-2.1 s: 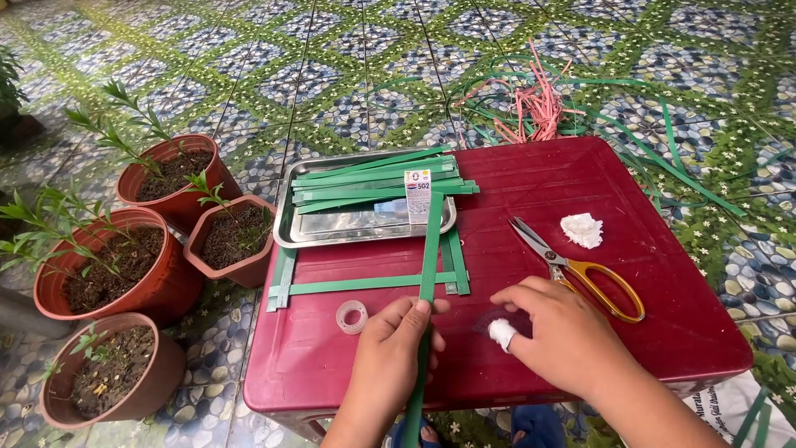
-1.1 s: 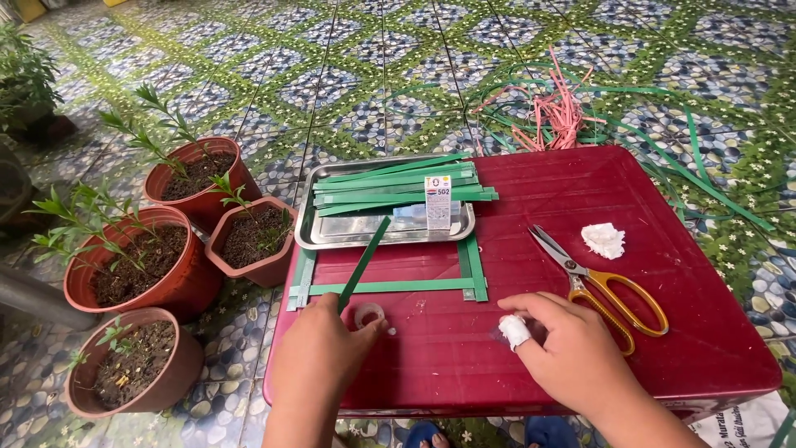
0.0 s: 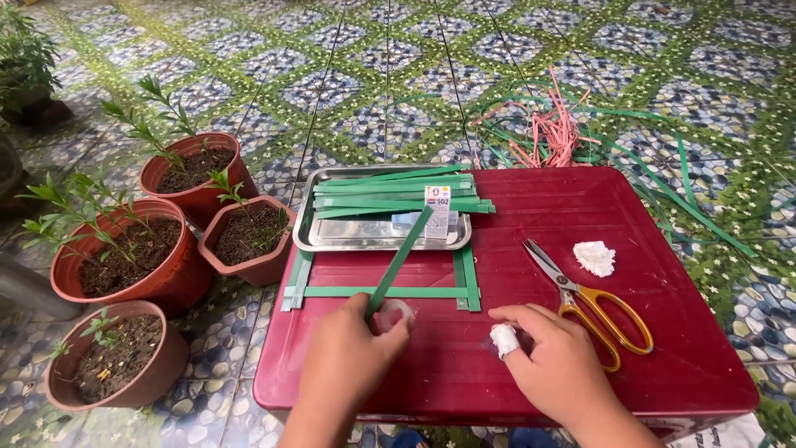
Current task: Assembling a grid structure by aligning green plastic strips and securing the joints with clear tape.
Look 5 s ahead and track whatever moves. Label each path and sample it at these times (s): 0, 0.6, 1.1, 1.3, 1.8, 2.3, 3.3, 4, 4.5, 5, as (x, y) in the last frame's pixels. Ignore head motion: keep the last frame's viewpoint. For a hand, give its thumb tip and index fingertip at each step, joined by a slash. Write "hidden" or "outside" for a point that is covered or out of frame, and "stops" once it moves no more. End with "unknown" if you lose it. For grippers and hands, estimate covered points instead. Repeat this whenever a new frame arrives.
green plastic strip: (374, 305) (449, 320) (433, 321) (433, 319) (433, 321) (432, 318) (424, 314) (434, 321) stops
roll of clear tape: (393, 317) (477, 334) (470, 332) (472, 334) (474, 340) (474, 342) (469, 340) (475, 350) stops
left hand: (406, 318)/(385, 336) (484, 361)/(460, 345) (462, 332)/(462, 334) (467, 332)/(458, 343) (470, 338)/(461, 343) (472, 340)/(466, 337) (467, 332)/(464, 325) (474, 342)/(470, 336) stops
right hand: (505, 335)/(491, 315) (481, 338)/(460, 331) (478, 339)/(470, 314) (473, 349)/(467, 315) (467, 368)/(465, 323) (469, 367)/(466, 325) (466, 387)/(478, 319) (464, 384)/(485, 352) stops

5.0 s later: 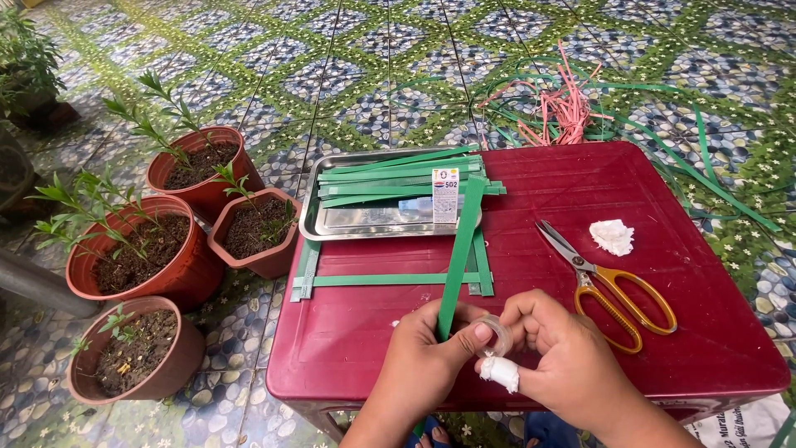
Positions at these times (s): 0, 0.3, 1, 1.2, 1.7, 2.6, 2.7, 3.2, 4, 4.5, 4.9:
green plastic strip: (448, 305) (452, 305) (447, 306) (449, 305) (448, 304) (431, 299) (432, 300) (441, 303) (454, 307) (431, 309) (433, 340)
roll of clear tape: (491, 336) (490, 339) (488, 336) (492, 338) (489, 336) (499, 313) (501, 313) (497, 320) (501, 321) (508, 316) (508, 316)
left hand: (489, 325)/(486, 322) (491, 331)/(488, 326) (486, 327)/(482, 321) (489, 327)/(485, 321) (488, 327)/(483, 319) (468, 314)/(469, 305) (470, 313)/(472, 317) (476, 322)/(465, 337) (475, 323)/(463, 341) (437, 299)/(450, 280) (431, 295)/(437, 274)
right hand: (482, 370)/(501, 331) (481, 375)/(507, 342) (478, 369)/(508, 342) (481, 371)/(500, 331) (479, 369)/(497, 329) (509, 327)/(504, 304) (526, 331)/(503, 301) (527, 333)/(490, 311) (513, 322)/(493, 310) (525, 324)/(500, 304) (525, 321)/(501, 303)

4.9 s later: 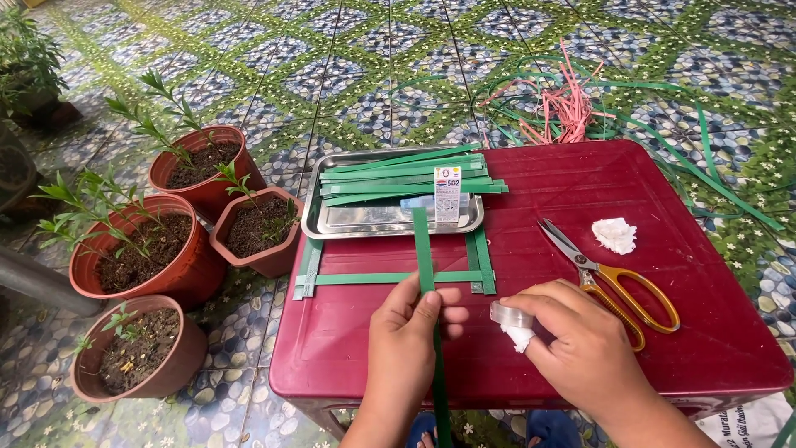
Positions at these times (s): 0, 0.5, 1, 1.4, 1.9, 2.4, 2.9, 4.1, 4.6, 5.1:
green plastic strip: (435, 339) (443, 367) (455, 384) (455, 392) (487, 397) (465, 398) (459, 402) (452, 403) (474, 395) (490, 391)
left hand: (434, 294)/(440, 273) (452, 305)/(448, 272) (464, 308)/(463, 290) (475, 307)/(479, 315) (490, 324)/(486, 299) (465, 311)/(468, 323) (487, 314)/(485, 329) (442, 306)/(471, 312) (482, 312)/(485, 306) (492, 319)/(493, 304)

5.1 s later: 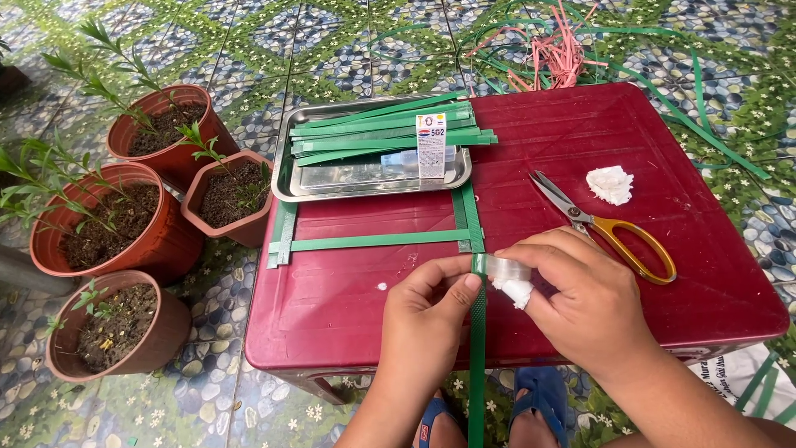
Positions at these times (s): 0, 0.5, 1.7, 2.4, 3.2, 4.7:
right hand: (522, 268)/(504, 252) (520, 267)/(498, 257) (513, 267)/(496, 259) (513, 268)/(495, 260) (522, 272)/(495, 259) (501, 268)/(495, 256)

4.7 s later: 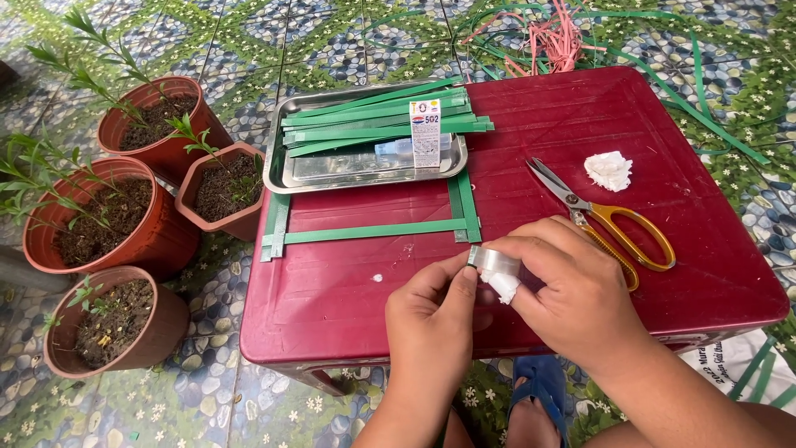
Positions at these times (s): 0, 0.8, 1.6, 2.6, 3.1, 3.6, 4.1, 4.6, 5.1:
left hand: (471, 269)/(482, 257) (466, 268)/(475, 259) (467, 268)/(472, 259) (469, 271)/(468, 244) (463, 265)/(475, 251) (456, 262)/(470, 259) (460, 264)/(470, 257) stops
right hand: (496, 258)/(489, 246) (517, 259)/(493, 247) (514, 259)/(495, 245) (493, 263)/(489, 248) (506, 257)/(499, 253) (499, 258)/(497, 242) (503, 256)/(502, 244) (513, 258)/(503, 245) (513, 258)/(504, 245)

